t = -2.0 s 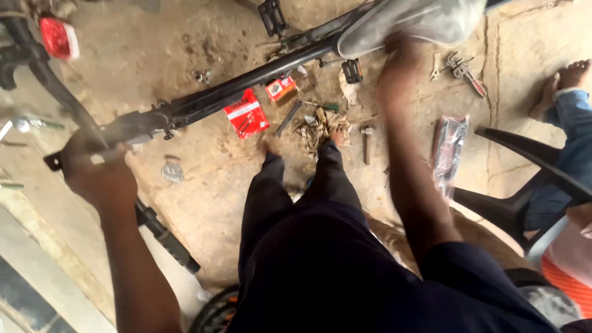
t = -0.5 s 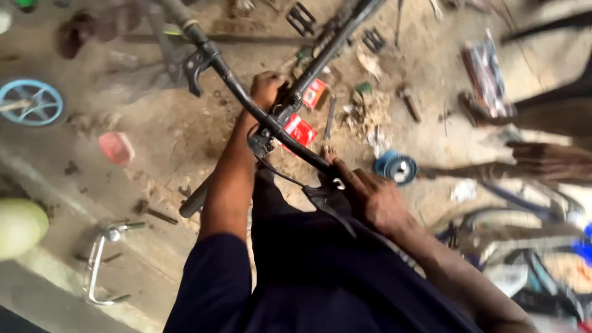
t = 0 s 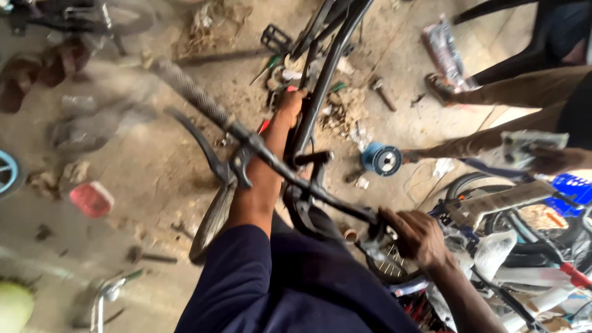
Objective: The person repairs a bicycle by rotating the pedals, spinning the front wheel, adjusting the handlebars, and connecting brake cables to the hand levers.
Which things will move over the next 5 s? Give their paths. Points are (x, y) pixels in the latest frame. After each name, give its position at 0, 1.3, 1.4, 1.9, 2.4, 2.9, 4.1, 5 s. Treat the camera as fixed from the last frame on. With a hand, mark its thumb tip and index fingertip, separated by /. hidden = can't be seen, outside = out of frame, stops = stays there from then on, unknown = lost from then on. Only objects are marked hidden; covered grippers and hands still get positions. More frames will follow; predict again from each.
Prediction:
black bicycle: (303, 139) (298, 146) (311, 148) (298, 145) (302, 158) (274, 136) (291, 169) (291, 156)
small metal hand tool: (391, 233) (391, 226) (389, 225) (374, 214) (369, 211) (341, 191) hidden hidden
left hand: (307, 88)/(309, 95) (228, 127)/(235, 131) (219, 103)/(225, 103) (278, 133)/(270, 138) (298, 208)/(294, 206) (286, 135)/(273, 122) (282, 193)/(287, 185) (297, 169)/(287, 161)
right hand: (397, 228)/(385, 205) (398, 226)/(388, 204) (394, 228)/(385, 203) (379, 217)/(373, 195) (379, 211)/(378, 193) (354, 201)/(357, 171) (380, 207)/(381, 199) (398, 192)/(399, 183)

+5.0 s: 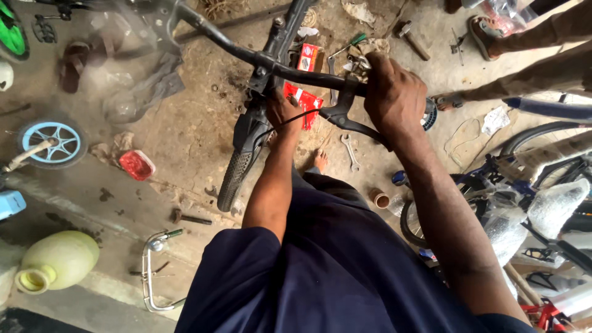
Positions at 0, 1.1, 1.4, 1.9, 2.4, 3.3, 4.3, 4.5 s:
black bicycle: (270, 65) (331, 64) (312, 49) (274, 46) (273, 64) (261, 55) (313, 51) (320, 53)
small metal hand tool: hidden (431, 67) (415, 63) (391, 57) (375, 64) (369, 113) (327, 122) (328, 122)
left hand: (293, 97)/(282, 89) (358, 108)/(364, 51) (328, 106)/(339, 47) (318, 108)/(313, 72) (300, 111)/(299, 104) (311, 95)/(315, 51) (350, 107)/(350, 57) (354, 112)/(364, 51)
right hand: (372, 72)/(371, 59) (417, 69)/(417, 58) (369, 120)/(384, 74) (374, 63)/(386, 67) (365, 67)/(389, 81) (366, 101)/(370, 96) (319, 127)/(314, 123) (321, 122)/(321, 115)

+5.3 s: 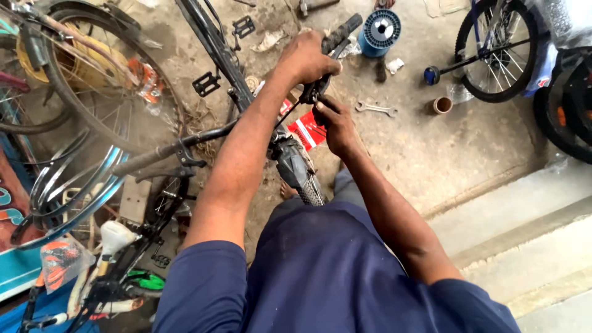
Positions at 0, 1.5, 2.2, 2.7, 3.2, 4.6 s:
black bicycle: (257, 113) (269, 106) (282, 101) (282, 97) (283, 112) (253, 119)
small metal hand tool: (319, 100) (310, 105) (338, 116) (331, 108) (340, 134) (331, 136)
left hand: (335, 66)/(320, 51) (329, 73)/(324, 45) (366, 88)/(359, 67) (365, 78)/(354, 59) (366, 97)/(360, 73) (310, 96)/(290, 109)
right hand: (319, 104)/(313, 104) (308, 111)/(304, 110) (332, 123)/(329, 119) (324, 110)/(325, 107) (329, 140)/(333, 144) (316, 131)/(315, 145)

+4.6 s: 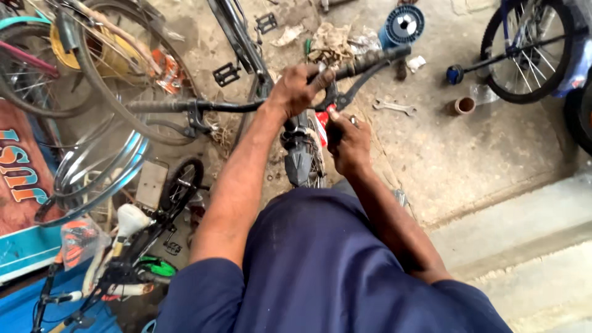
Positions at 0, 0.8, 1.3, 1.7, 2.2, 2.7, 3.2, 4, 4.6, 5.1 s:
black bicycle: (272, 100) (258, 101) (257, 107) (266, 101) (266, 101) (263, 104) (253, 109) (268, 97) (274, 95) (276, 96)
small metal hand tool: (350, 120) (334, 118) (330, 126) (337, 113) (334, 114) (334, 111) (331, 115) (362, 131) (362, 104) (374, 104)
left hand: (331, 78)/(309, 93) (295, 112)/(297, 97) (304, 102)/(295, 95) (351, 96)/(334, 71) (352, 90)/(332, 71) (346, 83)/(336, 75) (341, 86)/(322, 80) (362, 78)/(342, 73) (375, 70)/(355, 64) (381, 70)/(362, 65)
right hand: (335, 115)/(333, 129) (322, 119)/(324, 101) (341, 124)/(329, 130) (331, 112)/(329, 121) (329, 112)/(330, 118) (332, 106)/(323, 116) (324, 109)/(320, 124) (343, 125)/(340, 123) (351, 100)/(355, 106) (371, 98)/(363, 105)

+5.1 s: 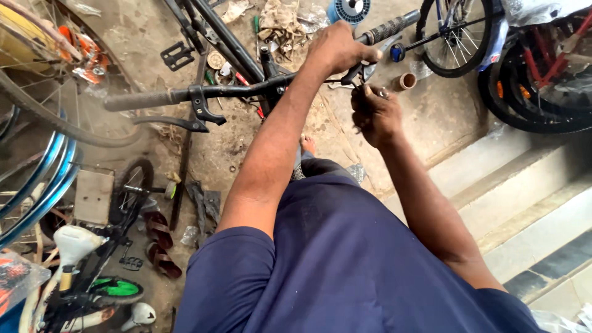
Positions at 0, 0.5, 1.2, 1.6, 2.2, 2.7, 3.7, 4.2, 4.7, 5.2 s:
black bicycle: (266, 86) (272, 85) (268, 81) (272, 83) (260, 91) (267, 86) (256, 100) (252, 97) (258, 92) (268, 84)
small metal hand tool: (372, 92) (374, 91) (409, 66) (430, 13) hidden hidden (338, 7) outside outside outside
left hand: (378, 57)/(356, 51) (384, 54)/(357, 48) (383, 51)/(356, 42) (362, 56)/(355, 39) (301, 83)/(302, 40) (302, 69)/(301, 47) (298, 38)/(279, 49) (287, 24)/(293, 42) (295, 61)/(291, 68) (288, 64)/(286, 60)
right hand: (369, 85)/(360, 93) (366, 83)/(358, 82) (378, 65)/(376, 73) (429, 19)/(418, 4) (350, 43)/(348, 26) (338, 36)/(346, 27) (318, 23)/(330, 16) (316, 11)/(328, 4) outside/(335, 0) (318, 1)/(343, 2)

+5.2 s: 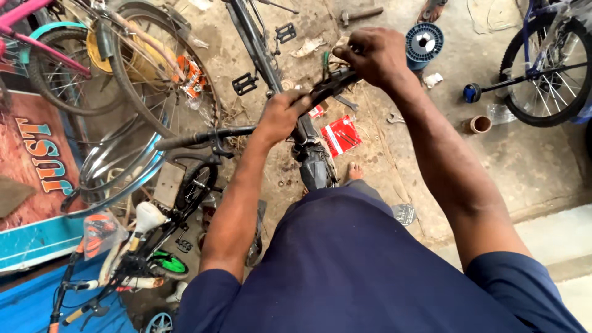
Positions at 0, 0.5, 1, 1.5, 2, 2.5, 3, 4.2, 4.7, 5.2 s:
black bicycle: (289, 116) (285, 118) (281, 120) (277, 123) (279, 117) (281, 118) (275, 120) (290, 112) (295, 101) (280, 102)
small metal hand tool: (352, 46) (341, 52) (336, 50) (342, 37) (346, 36) (352, 38) (348, 32) (362, 22) (372, 24) (362, 20)
left hand: (307, 100)/(308, 97) (305, 96)/(305, 93) (321, 69)/(308, 74) (312, 89)/(308, 85) (301, 70)/(309, 55) (311, 70)/(315, 72) (304, 86)/(313, 76) (328, 62)/(325, 75) (334, 62)/(326, 79) (325, 61)/(321, 79)
right hand: (336, 52)/(362, 52) (326, 53)/(349, 60) (324, 51)/(342, 55) (330, 41)/(346, 43) (334, 38)/(346, 39) (337, 39)/(357, 43) (339, 33)/(345, 29) (349, 20)/(367, 26) (362, 19)/(378, 25) (346, 16)/(364, 21)

